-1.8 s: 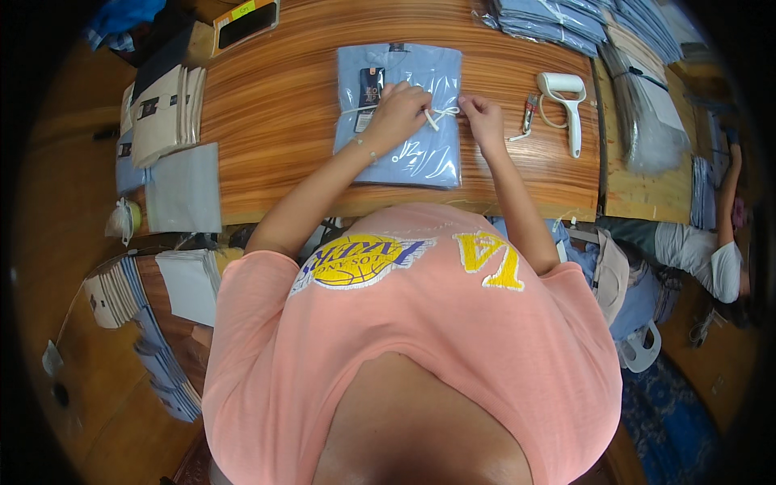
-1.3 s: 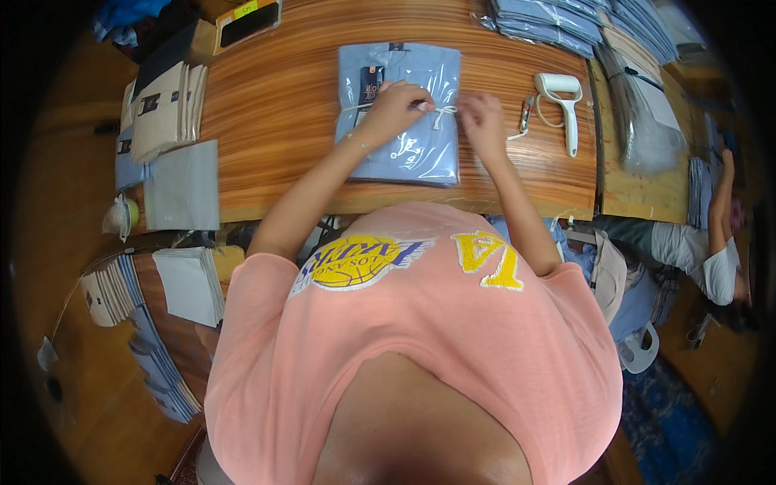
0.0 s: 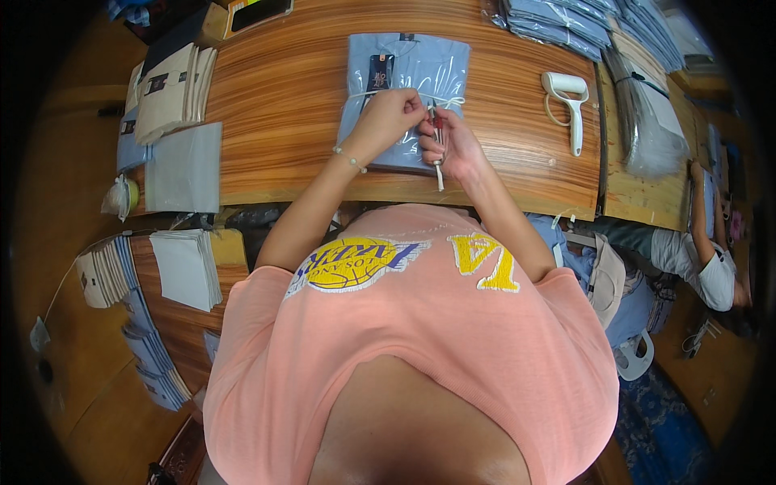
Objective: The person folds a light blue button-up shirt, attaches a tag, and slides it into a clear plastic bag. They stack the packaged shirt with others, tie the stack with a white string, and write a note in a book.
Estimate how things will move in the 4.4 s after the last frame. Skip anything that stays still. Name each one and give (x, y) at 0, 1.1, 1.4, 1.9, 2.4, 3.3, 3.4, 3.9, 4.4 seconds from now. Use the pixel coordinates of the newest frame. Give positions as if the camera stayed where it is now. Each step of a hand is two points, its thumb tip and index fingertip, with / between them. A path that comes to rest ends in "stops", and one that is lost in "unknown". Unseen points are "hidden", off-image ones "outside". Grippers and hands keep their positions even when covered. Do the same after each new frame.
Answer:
stack of bagged light blue shirts: (404, 102) (404, 102) (404, 102) (405, 102) (411, 99) (438, 75) (439, 72) (442, 70) (466, 61)
white string: (424, 98) (432, 98) (436, 100) (452, 53) stops
small red thread snips: (436, 129) (534, 123) stops
left hand: (420, 112)/(417, 113) (436, 127)/(433, 85) (438, 130)/(437, 89) (348, 64)/(342, 65) (370, 75)/(362, 78) (397, 62)/(385, 67) (393, 72)/(374, 64) (326, 228)/(333, 226) (261, 58)/(261, 43)
right hand: (437, 108)/(429, 119) (446, 99)/(448, 96) (458, 102)/(457, 95) (472, 89)/(459, 99) (461, 91)/(461, 97) (484, 69)/(481, 66) (498, 79)/(498, 72) (444, 99)/(439, 84) (401, 89)/(402, 79)

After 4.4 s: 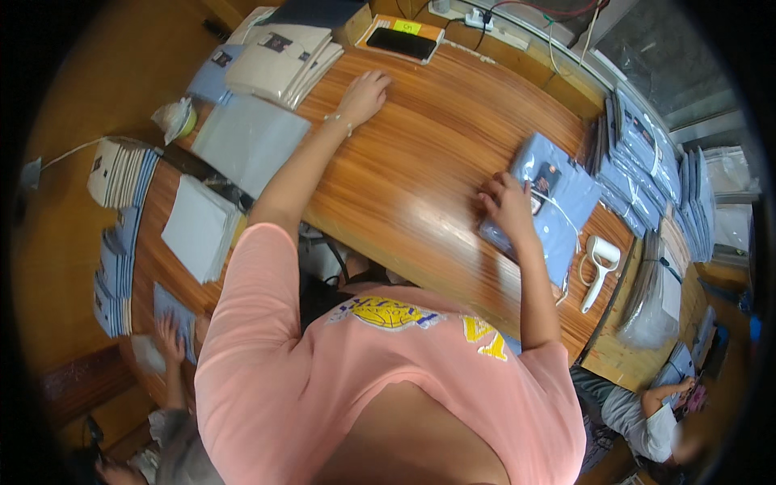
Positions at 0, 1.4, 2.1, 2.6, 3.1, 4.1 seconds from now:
orange notebook: (405, 33) (402, 50) (397, 78) (386, 150) (392, 149) (390, 176)
left hand: (382, 91)/(390, 78) (429, 55)/(423, 34) (400, 76)/(395, 53) (408, 182)/(411, 153) (391, 145)/(404, 131) (414, 205)/(422, 178)
right hand: (481, 198)/(485, 190) (433, 207)/(446, 187) (430, 200)/(442, 180) (437, 194)/(444, 175) (435, 188)/(440, 172) (457, 150)/(459, 146)

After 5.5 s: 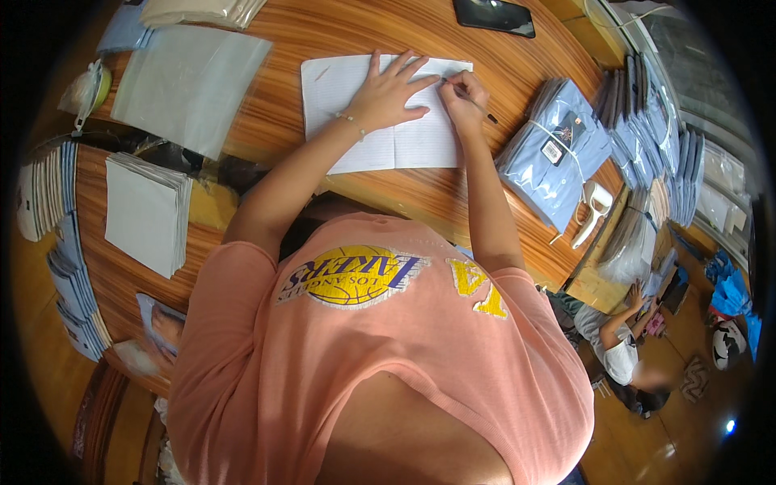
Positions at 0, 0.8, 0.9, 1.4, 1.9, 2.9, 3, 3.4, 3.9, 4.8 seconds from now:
stack of bagged light blue shirts: (557, 150) (557, 150) (557, 150) (557, 150) (557, 150) (557, 150) (557, 150) (557, 150) (557, 150) (535, 148)
black smartphone: (493, 16) (493, 16) (493, 16) (493, 16) (493, 16) (493, 16) (509, 18) outside outside hidden
orange notebook: (388, 113) (388, 113) (388, 113) (387, 101) (413, 100) outside outside outside outside hidden
dark pen: (469, 99) (476, 98) (484, 85) (387, 94) hidden hidden hidden hidden hidden hidden
left hand: (425, 108)/(436, 77) (427, 106)/(437, 74) (426, 94)/(430, 58) (302, 99)/(312, 98) (463, 87)/(423, 63) outside (487, 28)/outside (472, 13)/outside outside (523, 114)/(499, 99)
right hand: (446, 83)/(451, 82) (454, 81)/(455, 81) (463, 77)/(463, 77) (391, 120)/(401, 110) (422, 134)/(415, 118) (451, 156)/(457, 147) (451, 157)/(457, 149) (452, 155)/(457, 148) (445, 159)/(452, 150) (580, 152)/(570, 142)

